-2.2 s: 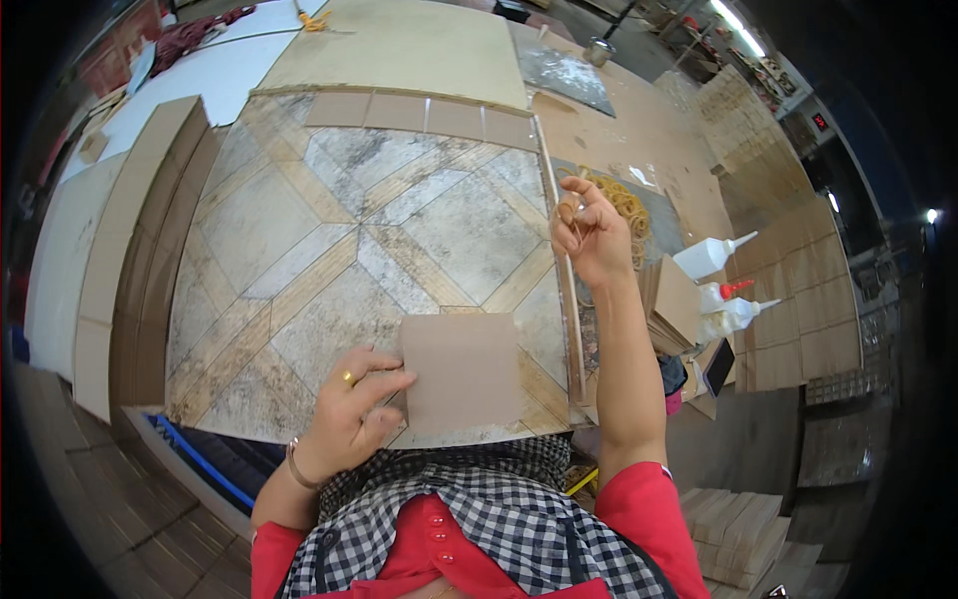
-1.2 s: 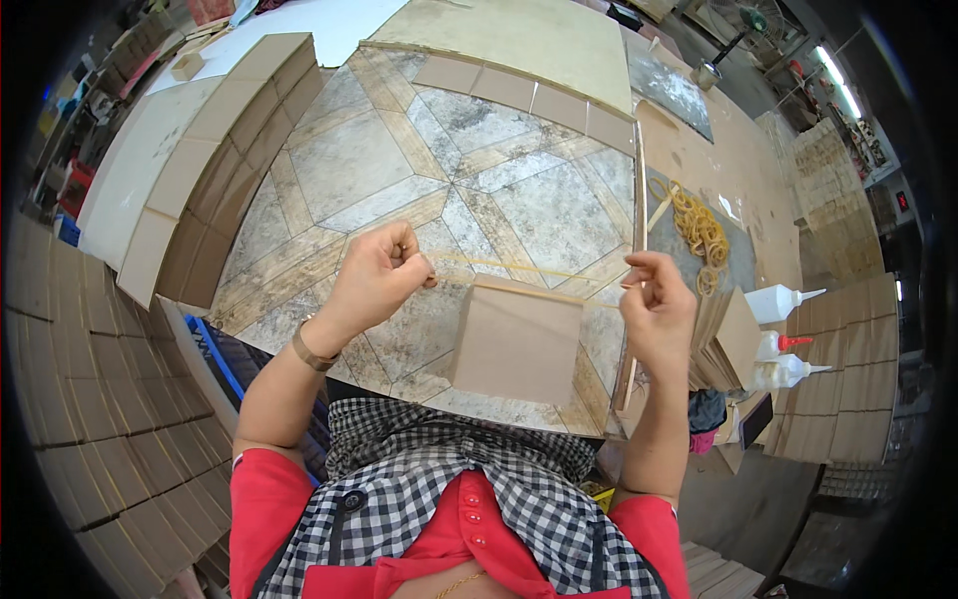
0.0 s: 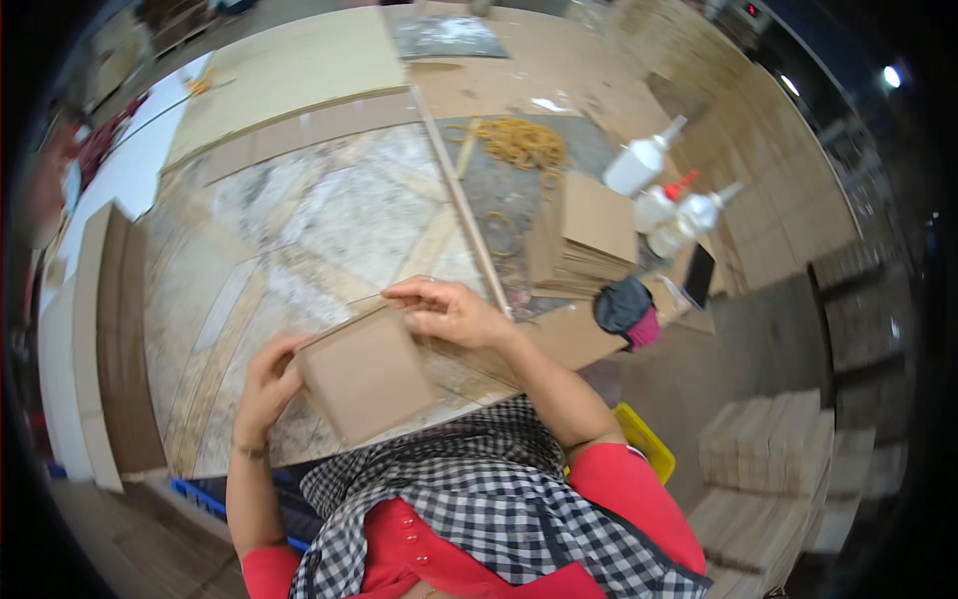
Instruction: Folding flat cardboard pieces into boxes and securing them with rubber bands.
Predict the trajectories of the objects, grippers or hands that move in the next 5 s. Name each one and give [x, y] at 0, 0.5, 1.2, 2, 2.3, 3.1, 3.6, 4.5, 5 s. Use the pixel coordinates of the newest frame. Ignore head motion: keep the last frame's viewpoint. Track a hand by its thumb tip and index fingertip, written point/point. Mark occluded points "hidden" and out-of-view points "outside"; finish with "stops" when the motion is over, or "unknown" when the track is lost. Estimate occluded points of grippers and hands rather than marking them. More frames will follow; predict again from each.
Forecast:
brown cardboard box: [365, 374] [377, 363] [375, 346] [327, 339] [343, 345] [323, 348] [323, 348] [325, 387] [299, 562]
grey and magenta cloth: [626, 311] [636, 300] [437, 388] [614, 317] stops
yellow rubber band: [347, 328] [377, 396] [401, 334] hidden hidden hidden hidden hidden hidden
yellow rubber band: hidden hidden hidden hidden hidden [318, 390] [352, 375] hidden hidden
left hand: [306, 372]/[309, 343] [358, 398]/[325, 371] [374, 329]/[342, 317] [268, 373]/[262, 348] [307, 397]/[282, 354] [280, 394]/[273, 389] [290, 388]/[265, 306] [294, 387]/[262, 342] [305, 576]/[268, 558]
right hand: [424, 310]/[404, 306] [620, 300]/[638, 290] [429, 424]/[422, 408] [475, 241]/[473, 233] [452, 142]/[456, 136] [357, 371]/[343, 354] [427, 333]/[397, 271] [385, 334]/[365, 291] [299, 454]/[269, 421]

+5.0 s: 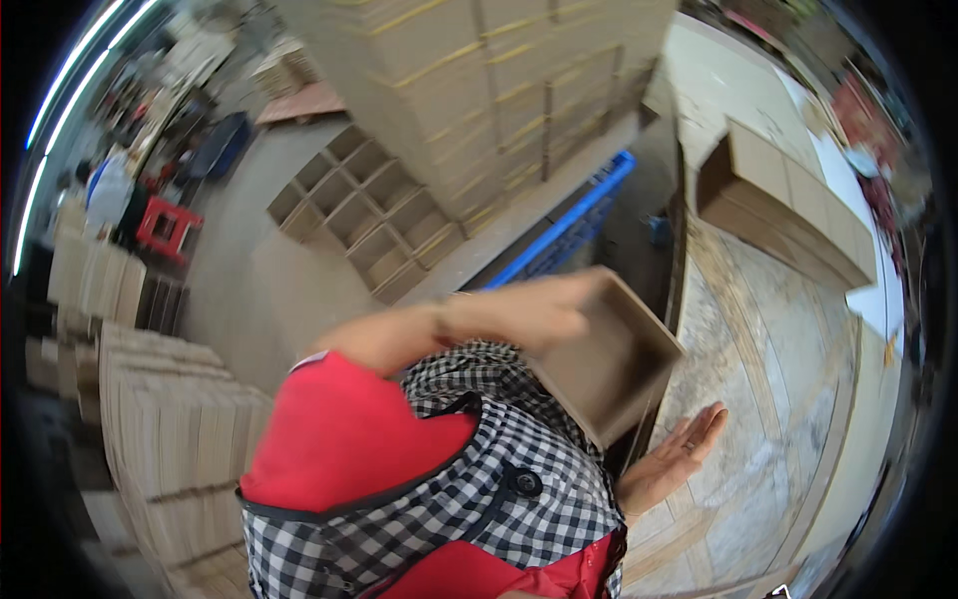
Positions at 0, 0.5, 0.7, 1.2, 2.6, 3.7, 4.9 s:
brown cardboard box: [603, 356] [292, 269] [313, 244] [311, 243] hidden hidden hidden
four-panel cardboard box wall: hidden hidden hidden hidden [816, 475] [727, 401] [696, 439]
square cardboard base piece: hidden hidden hidden hidden outside [729, 557] [751, 523]
left hand: [566, 325]/[597, 285] [276, 278]/[278, 272] [297, 257]/[293, 252] [300, 255]/[290, 242] [830, 399]/[843, 392] [711, 254]/[710, 265] [660, 295]/[666, 309]
right hand: [697, 453]/[717, 418] [681, 427]/[693, 416] [680, 432]/[686, 423] [683, 437]/[688, 429] outside [711, 583]/[724, 575] [760, 535]/[768, 528]

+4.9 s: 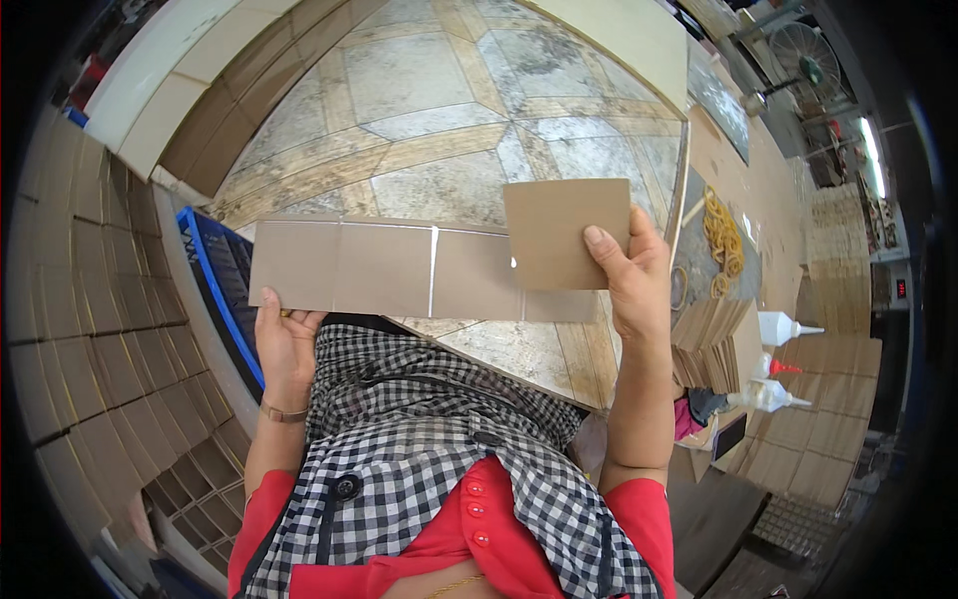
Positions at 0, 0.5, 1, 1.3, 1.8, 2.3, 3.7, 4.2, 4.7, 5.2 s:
four-panel cardboard box wall: [431, 271] [418, 272] [407, 272] [402, 273] [399, 271] [402, 271] [417, 284] [449, 299] [486, 334] [578, 289]
square cardboard base piece: [566, 234] [346, 189] [345, 211] [343, 222] [367, 207] [371, 211] [380, 214] [413, 238] [432, 261] [563, 235]
left hand: [265, 287]/[287, 270] [274, 286]/[300, 270] [275, 286]/[302, 270] [276, 286]/[304, 269] [282, 292]/[301, 274] [279, 289]/[304, 273] [356, 313]/[327, 256] [350, 322]/[338, 275] [357, 329]/[353, 287] [473, 298]/[484, 244]
right hand: [592, 226]/[592, 204] [372, 191]/[371, 167] [385, 217]/[366, 197] [392, 233]/[367, 215] [396, 204]/[391, 188] [403, 208]/[396, 193] [410, 212]/[403, 200] [560, 346]/[552, 346] [576, 399]/[573, 387] [601, 342]/[619, 320]

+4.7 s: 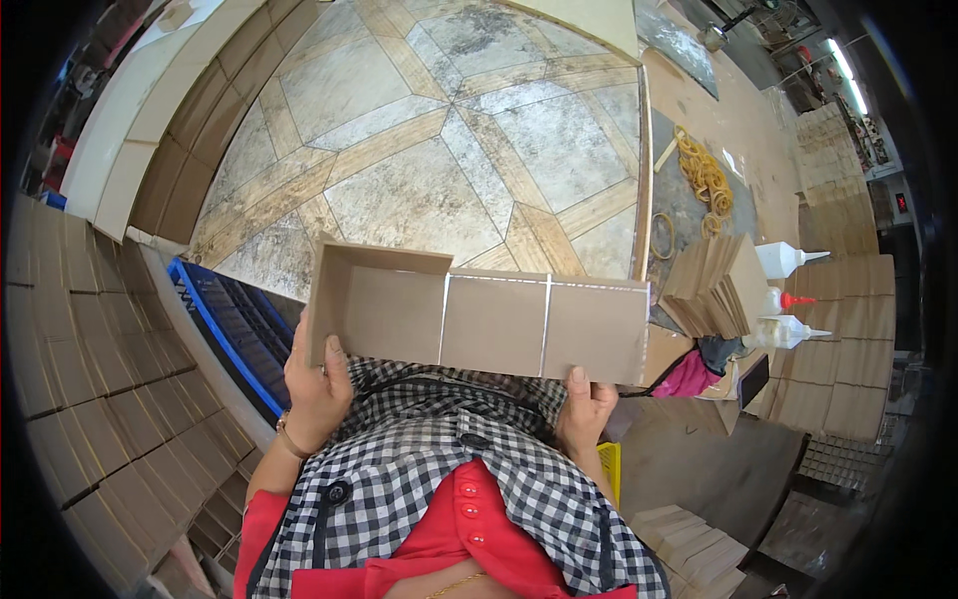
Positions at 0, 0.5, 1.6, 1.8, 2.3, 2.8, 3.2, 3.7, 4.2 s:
four-panel cardboard box wall: [467, 320] [548, 256] [494, 247] [495, 244] [507, 253] [512, 245] stops
square cardboard base piece: [395, 259] [516, 204] hidden hidden hidden hidden hidden hidden hidden
yellow rubber band: hidden hidden hidden hidden hidden hidden [690, 166] [485, 134] [531, 179]
left hand: [336, 340]/[324, 301] [443, 287]/[438, 230] [429, 301]/[447, 242] [433, 307]/[445, 241] [445, 333]/[450, 255] [453, 279]/[461, 232] [451, 198]/[451, 150] [464, 155]/[446, 159] [440, 163]/[433, 159]
right hand: [575, 370]/[570, 358] [580, 306]/[593, 280] [638, 248]/[644, 233] [661, 217]/[664, 208] [691, 154]/[695, 145] [688, 157]/[694, 168] [690, 119]/[692, 125] [491, 128]/[508, 108] [622, 202]/[632, 186]

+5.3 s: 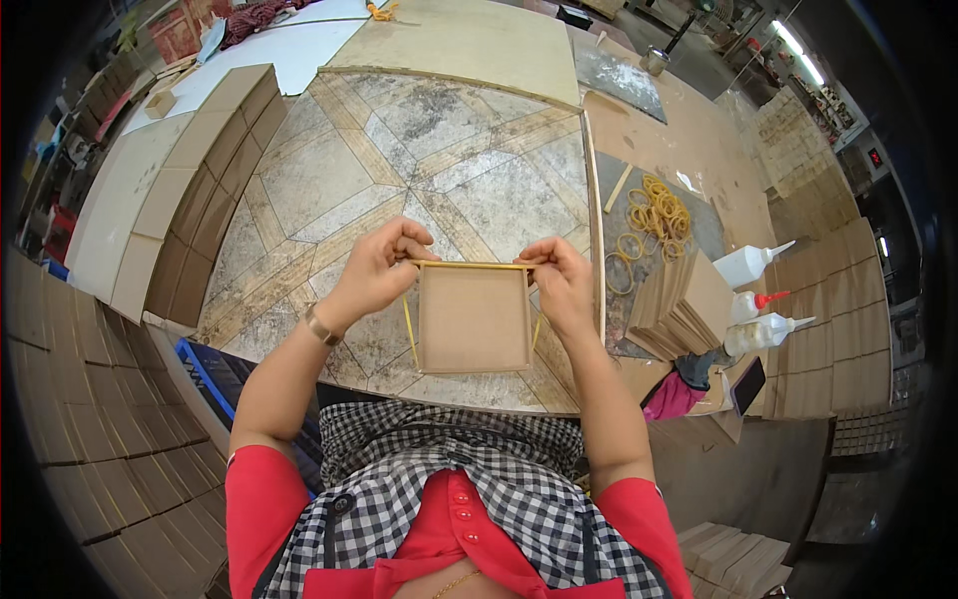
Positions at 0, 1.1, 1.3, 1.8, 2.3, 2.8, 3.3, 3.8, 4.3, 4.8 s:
four-panel cardboard box wall: [474, 317] [471, 331] [471, 331] [488, 345] [494, 358] [481, 312] [484, 317] [504, 356] [489, 303] [489, 303]
square cardboard base piece: [474, 317] hidden hidden hidden hidden hidden [476, 321] [497, 363] [478, 312] [478, 312]
grey and magenta cloth: [683, 385] [683, 385] [683, 385] [676, 390] [561, 324] [676, 406] [693, 386] stops
yellow rubber band: [473, 267] [486, 282] [486, 284] [527, 300] [514, 277] [502, 255] hidden hidden hidden hidden
yellow rubber band: [629, 247] [629, 247] [629, 247] [629, 247] [629, 247] [629, 247] [629, 247] [624, 249] [620, 250] [537, 237]
left hand: [410, 270]/[426, 244] [446, 276]/[447, 275] [438, 279]/[432, 278] [503, 300]/[477, 289] [521, 312]/[489, 293] [462, 249]/[449, 267] [420, 310]/[426, 297] [455, 414]/[464, 376] [449, 372]/[454, 323] [471, 269]/[478, 217]
right hand: [538, 273]/[522, 254] [534, 273]/[499, 276] [598, 303]/[580, 296] [680, 385]/[701, 382] [558, 343]/[565, 317] [709, 416]/[716, 396] [631, 296]/[630, 289] [624, 251]/[628, 248] [620, 249]/[628, 247] [570, 239]/[569, 213]

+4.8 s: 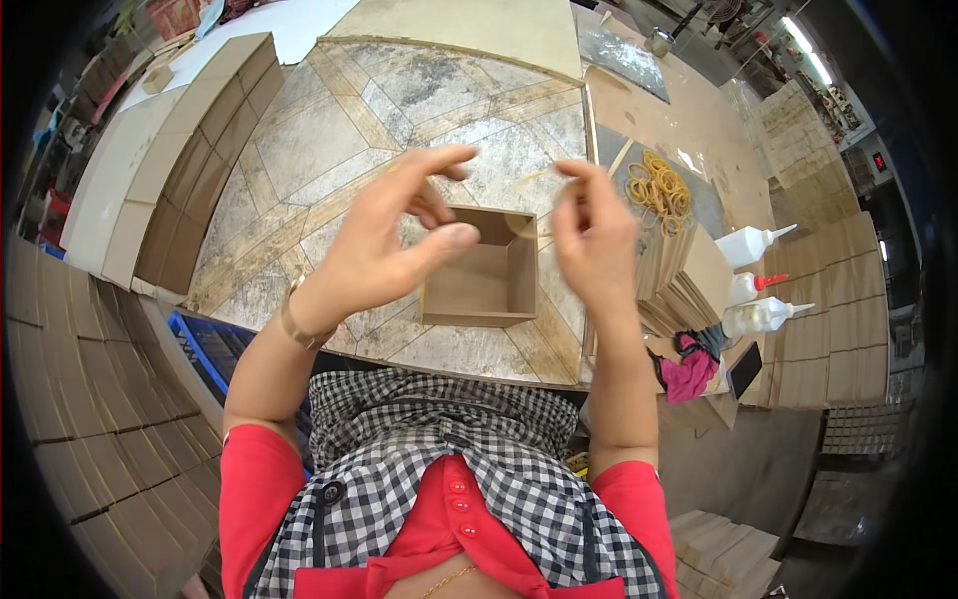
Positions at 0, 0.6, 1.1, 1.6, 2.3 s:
four-panel cardboard box wall: [481, 270] [481, 270] [481, 270] [481, 270] [460, 299]
square cardboard base piece: [470, 279] [470, 279] [470, 279] [470, 279] [449, 306]
yellow rubber band: [533, 195] [478, 301] [482, 291] [474, 205] hidden
left hand: [463, 222]/[471, 169] [381, 284]/[408, 233] [412, 298]/[425, 206] [417, 215]/[438, 198] [423, 272]/[409, 230]
right hand: [567, 200]/[567, 172] [574, 304]/[577, 278] [563, 292]/[562, 233] [545, 223]/[525, 210] [514, 280]/[511, 244]

